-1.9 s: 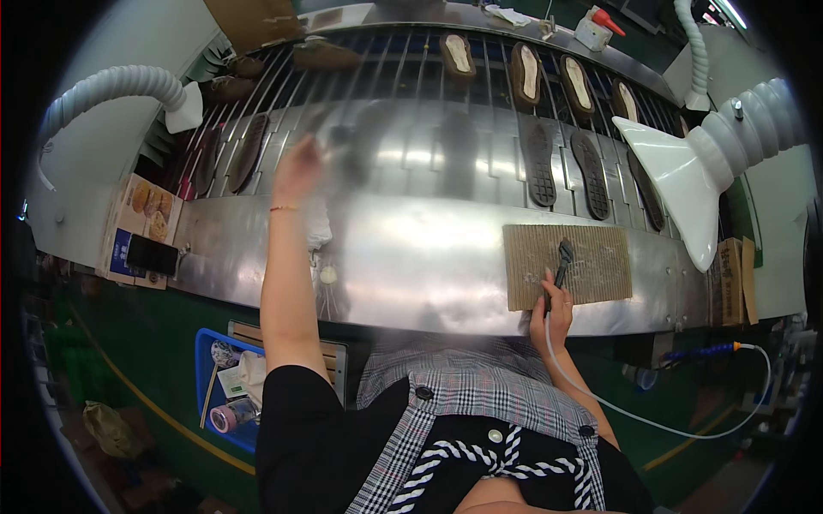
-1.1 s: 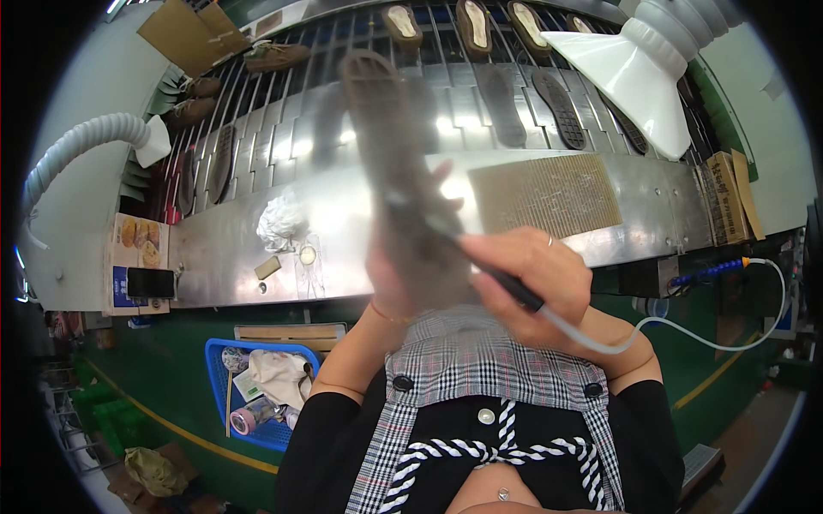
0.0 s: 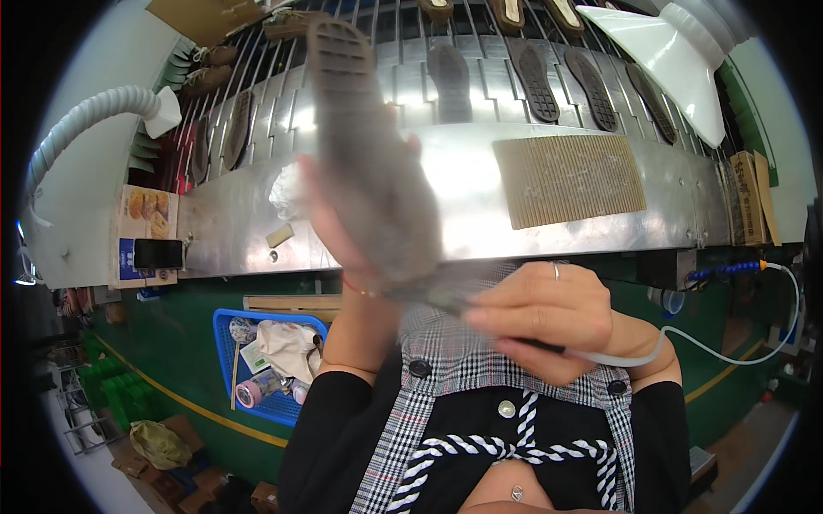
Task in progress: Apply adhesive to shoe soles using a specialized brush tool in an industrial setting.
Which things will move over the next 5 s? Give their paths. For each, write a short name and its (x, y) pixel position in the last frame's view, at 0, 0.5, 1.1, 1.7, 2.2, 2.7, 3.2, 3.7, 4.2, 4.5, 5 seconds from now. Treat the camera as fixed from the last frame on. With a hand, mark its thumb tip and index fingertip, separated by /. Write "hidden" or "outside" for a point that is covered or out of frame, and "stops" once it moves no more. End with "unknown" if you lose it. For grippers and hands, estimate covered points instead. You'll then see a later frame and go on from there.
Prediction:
black glue brush with feed tube: (469, 312) (488, 321) (522, 262) (552, 277) (525, 220) (542, 210) (504, 283) (495, 281) (476, 284) (460, 311) (471, 311)
dark brown rubber shoe sole: (369, 157) (410, 178) (437, 206) (428, 218) (398, 207) (460, 166) (366, 141) (307, 152) (275, 158) (310, 152) (366, 156)
left hand: (301, 156)/(347, 102) (352, 152)/(411, 124) (381, 165)/(439, 169) (404, 222)/(404, 187) (384, 188)/(435, 179) (436, 180)/(485, 170) (388, 176)/(414, 129) (304, 179)/(357, 112) (257, 187)/(306, 100) (274, 158)/(313, 98) (317, 145)/(376, 115)
right hand: (500, 324)/(480, 300) (530, 319)/(507, 308) (570, 336)/(551, 313) (614, 317)/(593, 289) (594, 215)/(553, 202) (582, 218)/(559, 197) (505, 302)/(507, 266) (497, 315)/(491, 281) (491, 319)/(481, 292) (495, 323)/(471, 310) (508, 320)/(487, 318)

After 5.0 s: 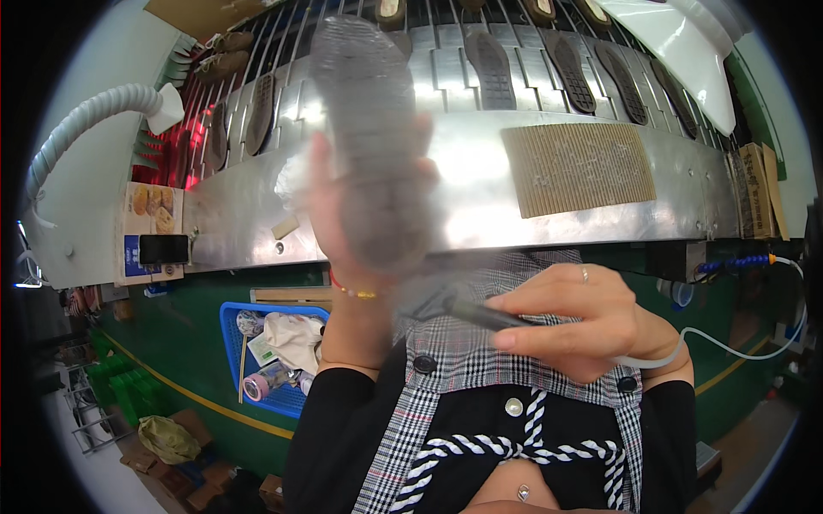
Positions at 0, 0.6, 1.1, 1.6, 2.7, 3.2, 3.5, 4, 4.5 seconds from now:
black glue brush with feed tube: (486, 316) (518, 273) (536, 277) (549, 274) (563, 165) (548, 167) (543, 152) (467, 182) (442, 274)
dark brown rubber shoe sole: (373, 148) (435, 168) (447, 175) (444, 186) (315, 71) (333, 89) stops
dark brown rubber shoe sole: (260, 114) (260, 114) (260, 114) (260, 114) (260, 114) (268, 105) (269, 70) (388, 160) (315, 138)
left hand: (319, 137)/(383, 104) (361, 144)/(455, 131) (349, 158)/(455, 145) (329, 173)/(439, 158) (263, 91)/(292, 85) (276, 129)/(267, 129) (254, 95)/(272, 75) (364, 161)/(390, 125) (323, 156)/(334, 94)
right hand: (524, 325)/(503, 326) (572, 315)/(555, 307) (586, 304)/(571, 294) (598, 287)/(584, 280) (545, 196)/(537, 181) (541, 205)/(533, 187) (545, 182)/(544, 152) (519, 173)/(485, 158) (472, 296)/(447, 253)

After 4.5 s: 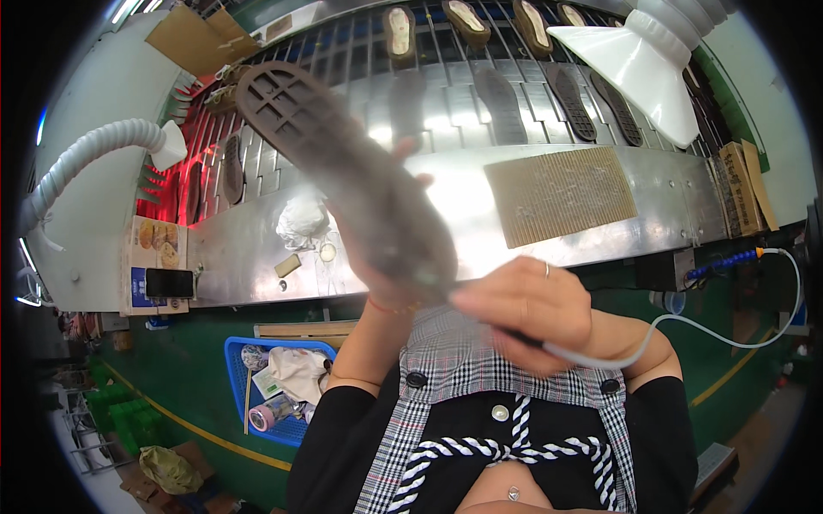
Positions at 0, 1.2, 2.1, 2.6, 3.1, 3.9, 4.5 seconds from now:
black glue brush with feed tube: (460, 301) (465, 295) (499, 246) (559, 211) (494, 209) (452, 305) (446, 302)
dark brown rubber shoe sole: (354, 180) (380, 201) (412, 220) (406, 227) (417, 233) (358, 193) (318, 197)
left hand: (343, 196)/(347, 136) (356, 177)/(397, 146) (348, 187)/(419, 178) (389, 225)/(407, 200) (398, 219)/(429, 206) (356, 219)/(369, 169) (293, 222)/(302, 165)
right hand: (487, 319)/(466, 281) (510, 317)/(479, 305) (559, 295)/(532, 274) (627, 262)/(594, 228) (547, 197)/(509, 192) (479, 326)/(464, 295) (475, 329)/(455, 301)

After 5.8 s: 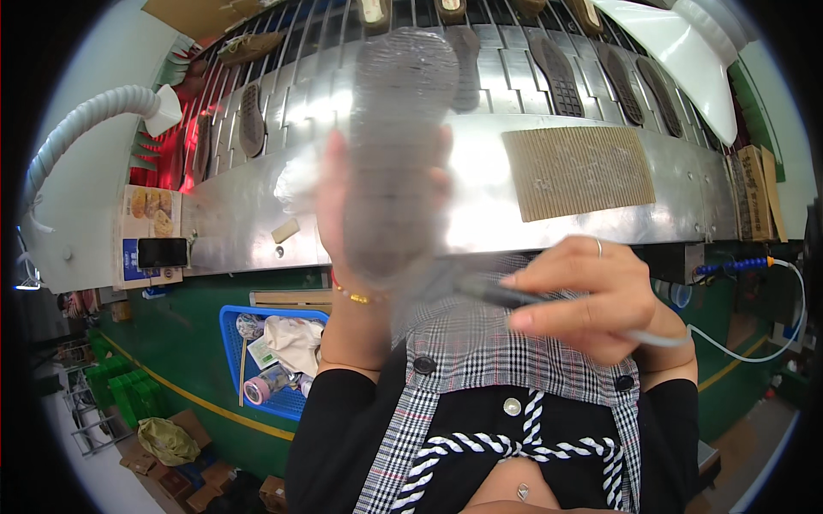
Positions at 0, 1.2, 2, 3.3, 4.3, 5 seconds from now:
black glue brush with feed tube: (495, 294) (570, 262) (564, 155) (497, 155) (465, 252) (451, 295)
dark brown rubber shoe sole: (396, 157) (469, 188) (352, 142) (352, 75) stops
dark brown rubber shoe sole: (252, 121) (252, 121) (252, 121) (388, 192) (345, 151) (346, 159)
left hand: (331, 138)/(410, 109) (331, 174)/(443, 150) (295, 118)/(357, 102) (342, 168)/(383, 134) (283, 154)/(302, 97) (273, 150)/(331, 96)
right hand: (537, 340)/(512, 340) (623, 296)/(599, 279) (570, 191)/(564, 174) (556, 157)/(519, 142) (488, 285)/(462, 247) (490, 323)/(453, 304)

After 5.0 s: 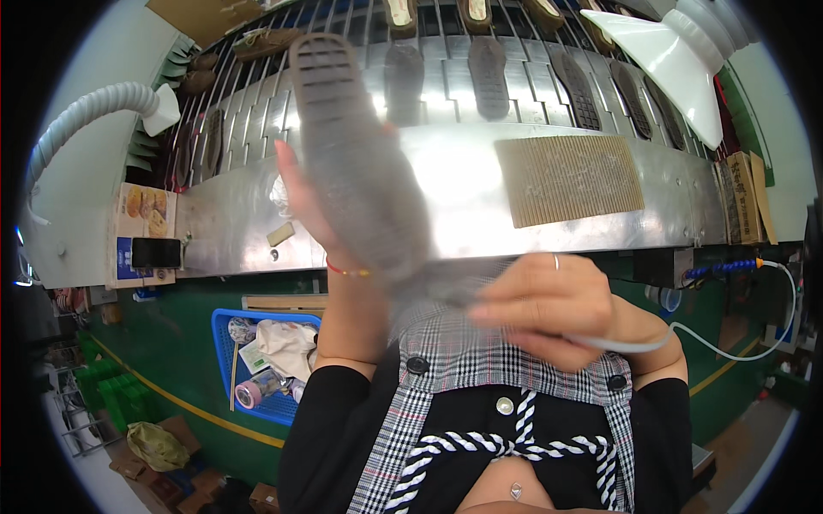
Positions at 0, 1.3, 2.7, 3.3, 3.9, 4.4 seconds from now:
black glue brush with feed tube: (473, 303) (530, 256) (495, 227) (478, 245) (480, 238) (478, 249)
dark brown rubber shoe sole: (358, 161) (416, 201) (362, 143) (325, 150) (314, 144) (358, 157)
left hand: (282, 148)/(346, 95) (337, 145)/(434, 132) (356, 156)/(393, 113) (308, 163)/(347, 101) (290, 147)/(309, 88) (310, 132)/(346, 90)
right hand: (511, 331)/(478, 312) (588, 287)/(557, 269) (503, 262)/(492, 216) (501, 277)/(485, 238) (509, 269)/(484, 240) (523, 276)/(499, 261)

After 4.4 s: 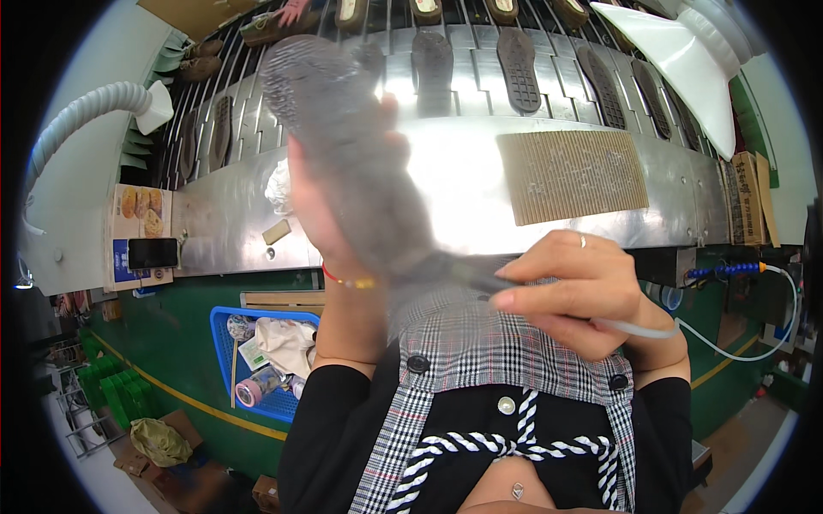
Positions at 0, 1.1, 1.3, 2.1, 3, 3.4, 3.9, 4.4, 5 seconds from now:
black glue brush with feed tube: (482, 280) (549, 265) (561, 258) (593, 150) (561, 170) (524, 152) (466, 189) (450, 292) (453, 296)
dark brown rubber shoe sole: (350, 161) (441, 193) (441, 197) (362, 167) (285, 101) stops
dark brown rubber shoe sole: (221, 132) (221, 132) (221, 132) (221, 132) (229, 118) (237, 90) (355, 169) (312, 178) (304, 169)
left hand: (294, 134)/(333, 86) (357, 146)/(475, 128) (351, 155)/(466, 144) (303, 131)/(363, 115) (239, 150)/(216, 158) (231, 122)/(247, 98) (383, 166)/(386, 133) (340, 168)/(347, 105) (262, 166)/(292, 105)
right hand: (530, 311)/(505, 299) (601, 314)/(580, 293) (611, 312)/(590, 294) (616, 192)/(609, 161) (548, 215)/(545, 190) (525, 197)/(515, 177) (511, 188)/(481, 172) (481, 310)/(461, 278) (483, 314)/(459, 283)

